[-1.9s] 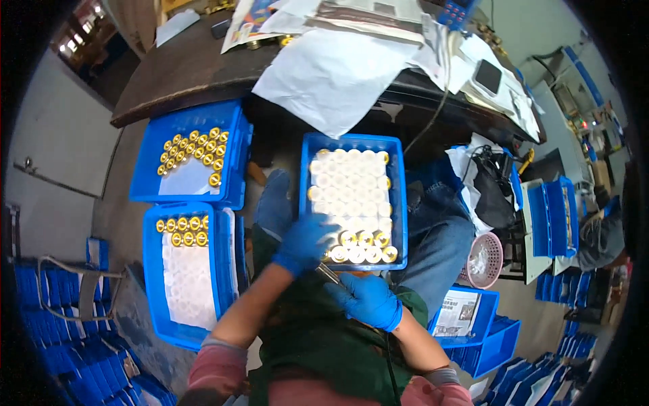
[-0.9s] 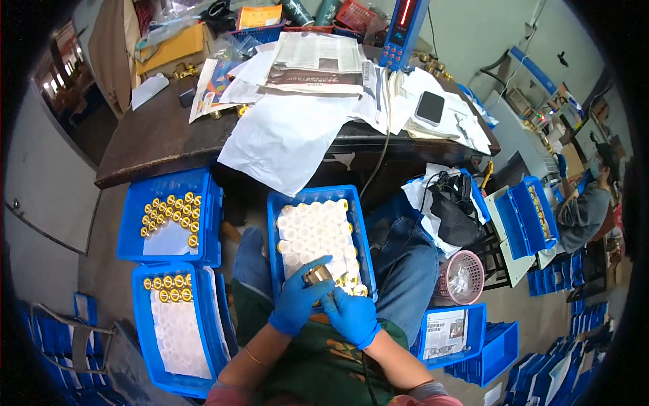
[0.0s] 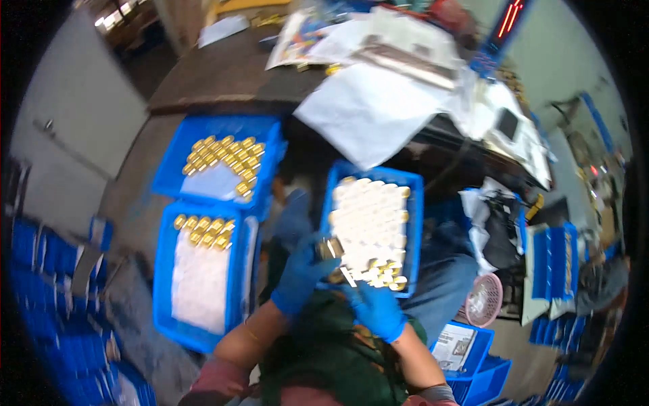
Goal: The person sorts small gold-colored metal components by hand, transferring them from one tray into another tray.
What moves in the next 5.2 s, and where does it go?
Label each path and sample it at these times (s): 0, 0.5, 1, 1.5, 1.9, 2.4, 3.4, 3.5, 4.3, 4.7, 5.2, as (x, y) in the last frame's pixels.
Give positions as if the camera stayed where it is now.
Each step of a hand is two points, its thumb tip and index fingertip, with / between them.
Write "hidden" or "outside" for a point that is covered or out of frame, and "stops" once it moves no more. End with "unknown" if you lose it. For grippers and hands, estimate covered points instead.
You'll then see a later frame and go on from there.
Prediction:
corded metal gauge probe: (349, 277) (364, 271) (391, 267) (383, 281) (376, 277) (372, 280) (360, 272) (360, 273) (406, 271) (369, 282) (371, 279)
brass valve ball: (328, 249) (184, 243) (185, 237) stops
brass valve ball: hidden (336, 276) (336, 276) (350, 260) (373, 258) (366, 261) (220, 265) (223, 265) (228, 259) stops
brass valve ball: hidden hidden hidden hidden hidden hidden (342, 279) (342, 279) (354, 277) (363, 252) (373, 261)
left hand: (334, 264)/(327, 236) (186, 243)/(177, 222) (304, 260)/(308, 249) (351, 260)/(349, 243) (377, 270)/(382, 244) (382, 270)/(389, 241) (224, 265)/(209, 236) (226, 265)/(212, 235) (356, 286)/(349, 276) (364, 261)/(370, 243) (376, 271)/(379, 248)
right hand: (348, 292)/(353, 291) (361, 285)/(361, 295) (389, 280)/(384, 292) (382, 292)/(376, 305) (371, 282)/(362, 293) (360, 286)/(365, 281) (358, 285)/(358, 298) (358, 285)/(359, 299) (400, 287)/(385, 292) (374, 296)/(366, 307) (366, 288)/(373, 286)

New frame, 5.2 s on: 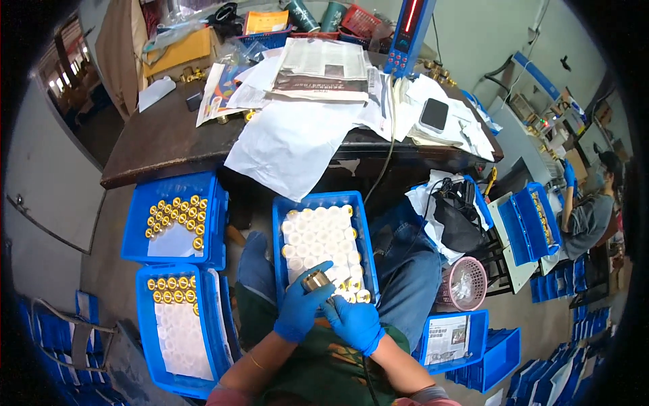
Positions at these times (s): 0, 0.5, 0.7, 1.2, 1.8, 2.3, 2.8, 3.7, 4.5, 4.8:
corded metal gauge probe: (329, 298) (332, 298) (321, 300) (327, 291) (312, 315) (326, 307) (336, 292) (336, 300) (328, 303) (327, 303)
brass valve ball: (316, 282) (322, 281) (307, 285) (179, 307) (186, 309) stops
brass valve ball: hidden hidden hidden hidden (333, 285) (330, 282) (326, 272) (327, 280) (315, 284) (239, 281)
left hand: (329, 291)/(328, 268) (330, 296)/(318, 256) (320, 299)/(304, 265) (191, 308)/(173, 289) (249, 287)/(246, 269) (335, 283)/(331, 272) (331, 282)/(334, 261) (334, 290)/(325, 258) (328, 294)/(318, 267) (265, 289)/(246, 269)
right hand: (325, 308)/(333, 305) (325, 310)/(330, 305) (313, 313)/(321, 309) (327, 309)/(332, 316) (317, 331)/(326, 332) (330, 322)/(328, 326) (330, 303)/(336, 307) (328, 306)/(333, 301) (322, 310)/(327, 305) (329, 319)/(333, 319)

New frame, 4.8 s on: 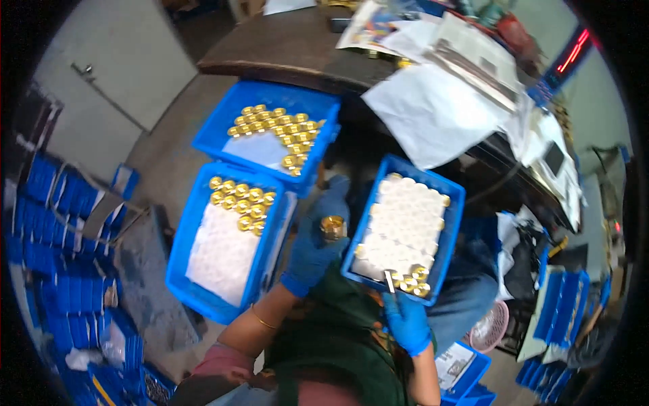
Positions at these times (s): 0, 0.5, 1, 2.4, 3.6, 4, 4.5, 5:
corded metal gauge probe: (389, 282) (402, 281) (373, 292) (579, 357) hidden (476, 299) (473, 289) (418, 273)
brass valve ball: (333, 227) (223, 229) (228, 223) stops
brass valve ball: hidden hidden hidden (418, 272) (422, 275) (421, 274) (425, 267) (490, 282)
left hand: (340, 243)/(330, 215) (227, 233)/(217, 206) (379, 261)/(393, 247) (402, 268)/(407, 256) (401, 273)/(405, 260) (401, 274)/(405, 261) (406, 261)/(408, 248) (430, 261)/(433, 226)
right hand: (385, 299)/(386, 300) (398, 296)/(394, 312) (374, 312)/(378, 311) (575, 359)/(573, 354) (577, 371)/(571, 368) (477, 301)/(465, 307) (469, 295)/(453, 304) (417, 291)/(404, 296)

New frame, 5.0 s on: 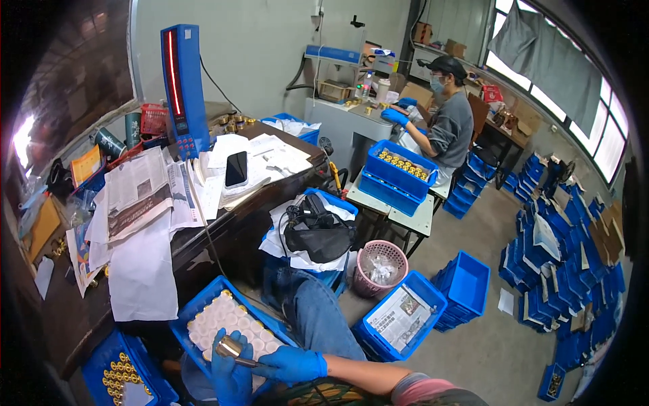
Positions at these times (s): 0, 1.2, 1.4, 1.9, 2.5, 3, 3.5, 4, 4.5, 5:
corded metal gauge probe: (246, 362) (267, 369) (269, 367) (248, 386) (264, 362) (260, 404) (254, 381) (253, 370) (251, 371) (259, 369)
brass valve ball: (229, 347) (246, 362) (247, 362) (201, 381) outside stops
brass valve ball: hidden hidden hidden hidden hidden (261, 372) (235, 358) (218, 369) (229, 369) (225, 369)
left hand: (229, 357)/(215, 333) (241, 360)/(241, 341) (242, 363)/(234, 343) (218, 385)/(193, 369) outside (272, 370)/(268, 371) (247, 366)/(240, 356) (243, 367)/(229, 348) (233, 363)/(233, 347) (233, 362)/(214, 346)
right hand: (258, 372)/(266, 377) (255, 381)/(246, 366) (259, 381)/(250, 368) (256, 393)/(258, 388) (270, 372)/(280, 380) outside (258, 389)/(267, 396) (253, 383)/(257, 375) (250, 383)/(239, 368) (252, 382)/(248, 372)

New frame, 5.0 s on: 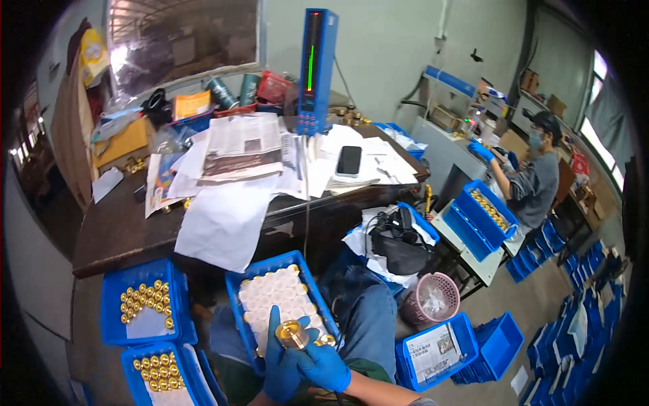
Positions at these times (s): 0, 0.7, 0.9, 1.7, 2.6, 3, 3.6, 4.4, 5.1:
corded metal gauge probe: (303, 346) (349, 282) (325, 309) (306, 344) (293, 335) (294, 337) (295, 349) (296, 334) (286, 358)
brass valve ball: (292, 334) (140, 383) (150, 395) (144, 388) stops
brass valve ball: (312, 347) (312, 347) (312, 347) (308, 344) (279, 325) (281, 327) (275, 337) (185, 398) hidden
left hand: (288, 331)/(271, 311) (150, 386)/(126, 366) (152, 399)/(131, 377) (298, 347)/(301, 343) (286, 331)/(282, 309) (290, 335)/(283, 311) (284, 342)/(257, 317) (193, 399)/(164, 384) (324, 346)/(329, 340)
right hand: (291, 356)/(291, 345) (351, 290)/(345, 304) (332, 315)/(326, 336) (305, 354)/(305, 364) (294, 349)/(289, 352) (289, 353)/(293, 344) (285, 361)/(283, 349) (300, 346)/(305, 358) (292, 370)/(293, 372)

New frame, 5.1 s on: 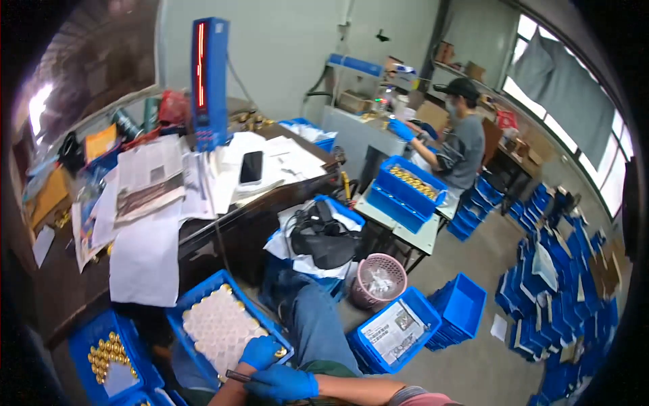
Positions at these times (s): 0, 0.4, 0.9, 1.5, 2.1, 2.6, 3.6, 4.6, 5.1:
corded metal gauge probe: (239, 377) (230, 376) (242, 364) (248, 364) (243, 384) (251, 351) hidden hidden hidden
white paper liner sheet: (221, 327) (221, 327) (221, 327) (221, 327) (221, 327) (221, 327) (223, 331) (145, 162) (144, 182)
brass valve ball: (280, 351) (255, 342) (221, 359) (231, 355) (184, 374) outside hidden outside outside
left hand: (279, 355)/(281, 347) (259, 349)/(248, 332) (235, 362)/(224, 343) (225, 354)/(222, 337) (203, 384)/(177, 368) outside (239, 389)/(250, 385) (230, 377)/(242, 374) (235, 379)/(247, 374)
right hand: (249, 387)/(252, 388) (247, 382)/(247, 383) (241, 376)/(242, 370) (238, 375)/(232, 361) (250, 392)/(250, 389) (256, 361)/(269, 373) (255, 359)/(252, 355) (162, 196)/(166, 190) (166, 209)/(169, 192)

